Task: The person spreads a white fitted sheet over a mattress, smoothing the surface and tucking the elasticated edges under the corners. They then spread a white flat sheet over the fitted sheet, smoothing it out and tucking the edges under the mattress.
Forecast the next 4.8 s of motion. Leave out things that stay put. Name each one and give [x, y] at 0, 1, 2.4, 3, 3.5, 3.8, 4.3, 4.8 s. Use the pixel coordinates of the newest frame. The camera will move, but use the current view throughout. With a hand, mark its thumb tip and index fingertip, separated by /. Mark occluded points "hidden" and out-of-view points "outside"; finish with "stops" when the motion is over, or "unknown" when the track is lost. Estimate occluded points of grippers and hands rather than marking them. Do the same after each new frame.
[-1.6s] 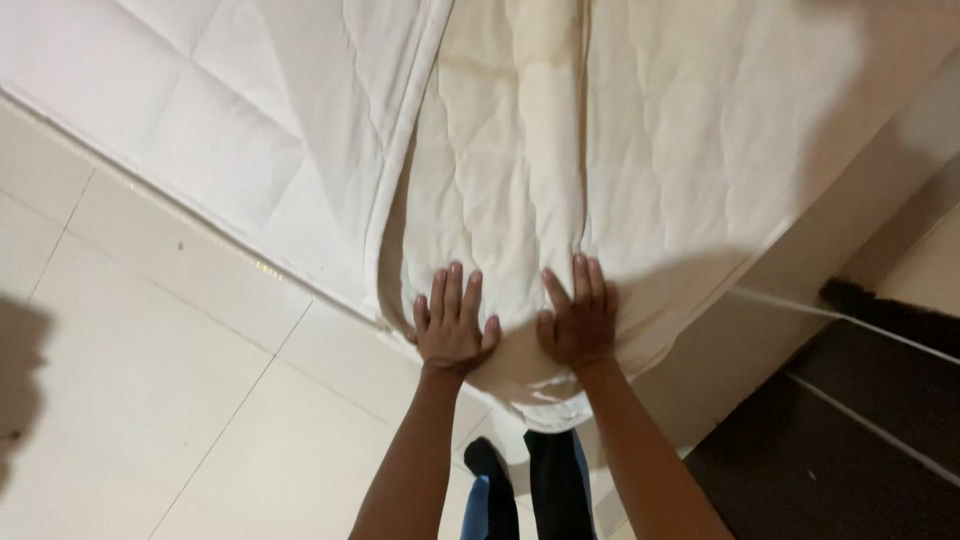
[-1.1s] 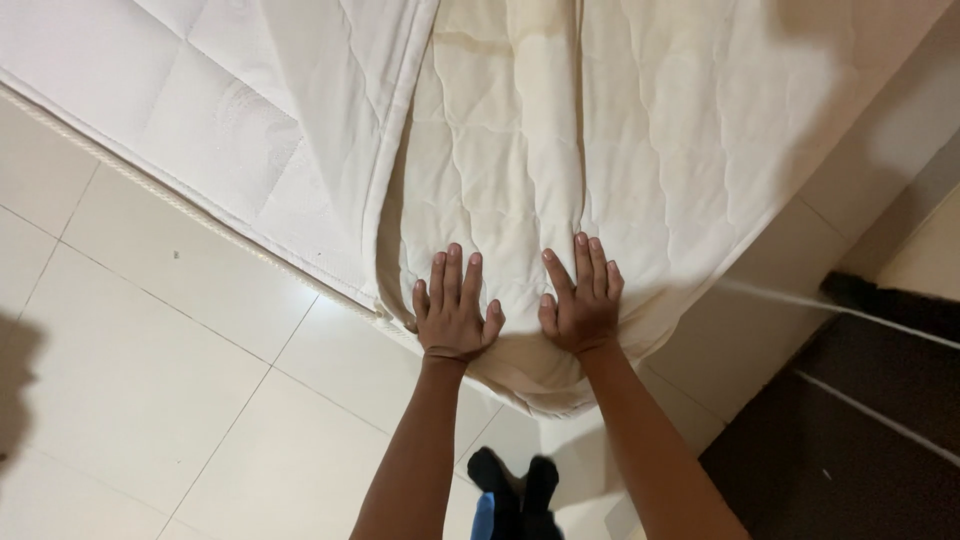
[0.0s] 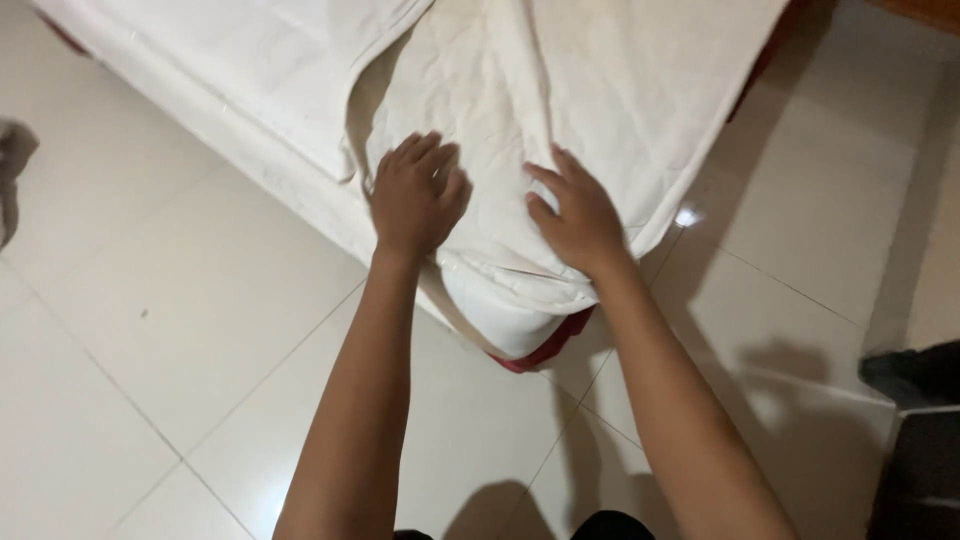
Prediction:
cream quilted mattress pad with elastic corner straps: [547, 120] [541, 135] [560, 149] [551, 177] [555, 189] [559, 226] [547, 238] [536, 168]
left hand: [457, 173]/[454, 150] [515, 274]/[512, 236] [480, 383]/[481, 374] [484, 402]/[487, 392] [482, 379]/[485, 371] [475, 368]/[477, 354] [472, 366]/[465, 338] [475, 322]/[461, 274]
right hand: [529, 199]/[526, 168] [542, 261]/[525, 221] [531, 364]/[540, 334] [527, 374]/[526, 366] [531, 375]/[530, 372] [526, 368]/[524, 365] [533, 362]/[547, 348] [539, 318]/[533, 274]

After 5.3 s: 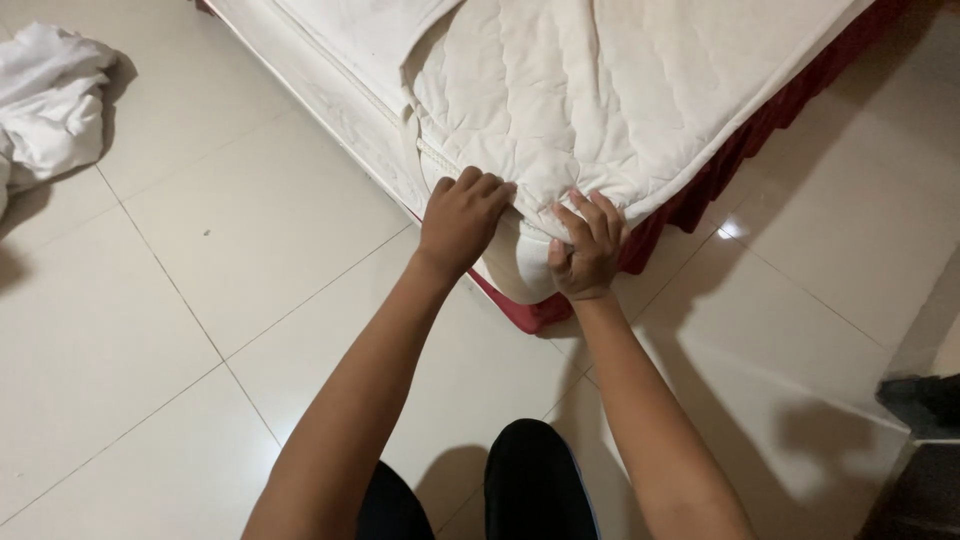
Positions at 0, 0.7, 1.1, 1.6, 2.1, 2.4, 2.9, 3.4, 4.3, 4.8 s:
cream quilted mattress pad with elastic corner straps: [593, 83] [598, 81] [602, 71] [603, 60] [603, 60] [603, 60] [603, 60] [603, 60] [486, 19] [498, 36]
left hand: [504, 202]/[510, 189] [504, 221]/[495, 215] [530, 149]/[525, 100] [513, 119]/[503, 73] [516, 122]/[507, 86] [515, 125]/[506, 91] [511, 129]/[503, 95] [430, 53]/[425, 5] [302, 29]/[288, 9] outside
right hand: [553, 235]/[557, 206] [553, 213]/[556, 212] [543, 165]/[560, 124] [552, 122]/[569, 87] [557, 125]/[576, 102] [555, 125]/[573, 103] [558, 116]/[575, 87] [440, 79]/[467, 52] [301, 13]/[304, 3] outside

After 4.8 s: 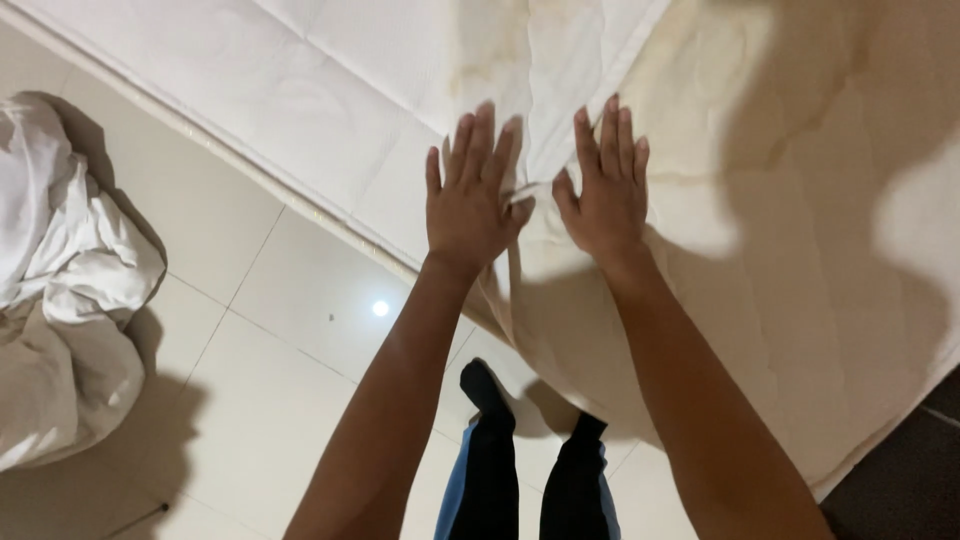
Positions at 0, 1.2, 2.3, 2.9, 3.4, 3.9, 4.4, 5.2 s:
cream quilted mattress pad with elastic corner straps: [705, 210] [770, 96] [624, 89] [623, 7] outside outside outside outside
left hand: [525, 200]/[502, 122] [528, 213]/[512, 129] [325, 205]/[306, 181] [398, 79]/outside [397, 104]/[354, 26] [364, 77]/outside [417, 1]/outside outside
right hand: [559, 177]/[582, 111] [564, 176]/[584, 116] [415, 150]/[379, 80] [461, 6]/outside [453, 22]/outside outside outside [333, 4]/outside

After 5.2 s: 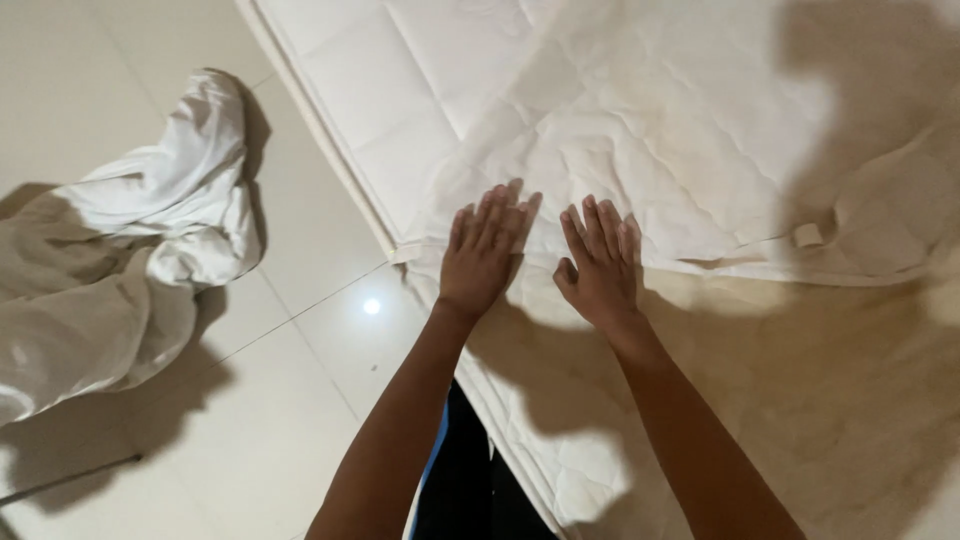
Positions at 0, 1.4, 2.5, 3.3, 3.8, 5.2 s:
cream quilted mattress pad with elastic corner straps: [705, 285] [666, 201] [666, 201] [717, 190] [697, 48] outside
left hand: [517, 246]/[526, 198] [421, 107]/[411, 50] [431, 122]/[422, 73] [467, 156]/[466, 130] [290, 21]/outside outside
right hand: [564, 264]/[566, 213] [487, 118]/[506, 61] [487, 121]/[506, 66] [522, 191]/[523, 128] [419, 82]/outside outside

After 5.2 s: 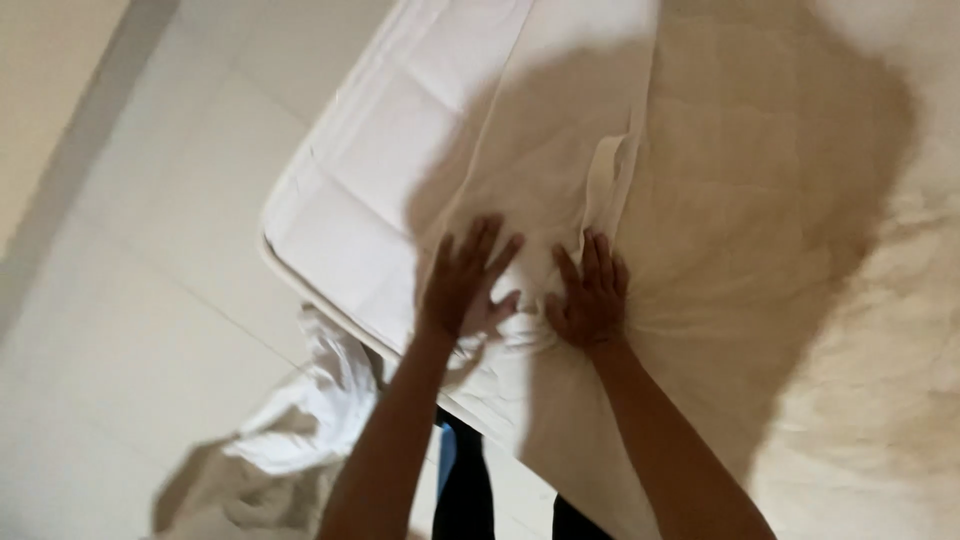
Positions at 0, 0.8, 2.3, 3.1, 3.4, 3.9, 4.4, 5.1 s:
cream quilted mattress pad with elastic corner straps: [705, 270] [697, 288] [484, 242] [440, 248] [469, 233] [511, 219] stops
left hand: [522, 296]/[519, 232] [535, 281]/[535, 227] [286, 190]/[303, 193] [281, 221]/[305, 230] [375, 221]/[415, 219] [390, 222]/[438, 217] stops
right hand: [548, 289]/[563, 242] [560, 284]/[578, 234] [262, 229]/[277, 202] [272, 279]/[300, 273] [376, 301]/[397, 298] [383, 260]/[428, 261] stops

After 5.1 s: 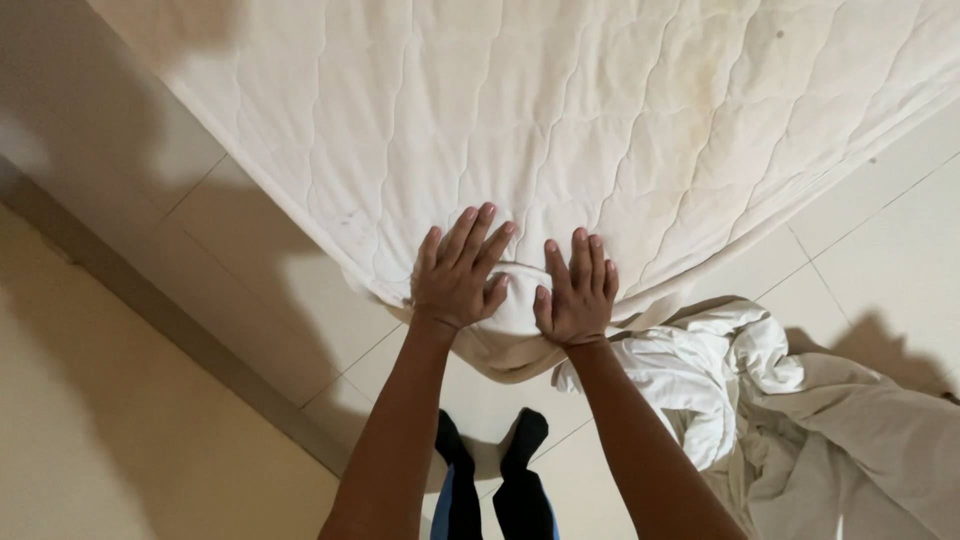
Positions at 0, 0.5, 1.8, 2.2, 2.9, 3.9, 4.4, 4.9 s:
cream quilted mattress pad with elastic corner straps: [518, 135] [518, 135] [543, 171] [544, 198] [536, 255] [522, 252] [528, 227] [521, 327]
left hand: [503, 269]/[508, 221] [503, 271]/[506, 221] [499, 279]/[489, 273] [501, 350]/[492, 335] [494, 387]/[498, 388] [488, 372]/[484, 368] [481, 348]/[486, 338] [464, 380]/[453, 380]
right hand: [542, 286]/[552, 243] [544, 286]/[552, 241] [549, 292]/[561, 271] [527, 327]/[534, 319] [520, 384]/[512, 392] [505, 365]/[502, 366] [508, 343]/[503, 340] [514, 376]/[524, 381]

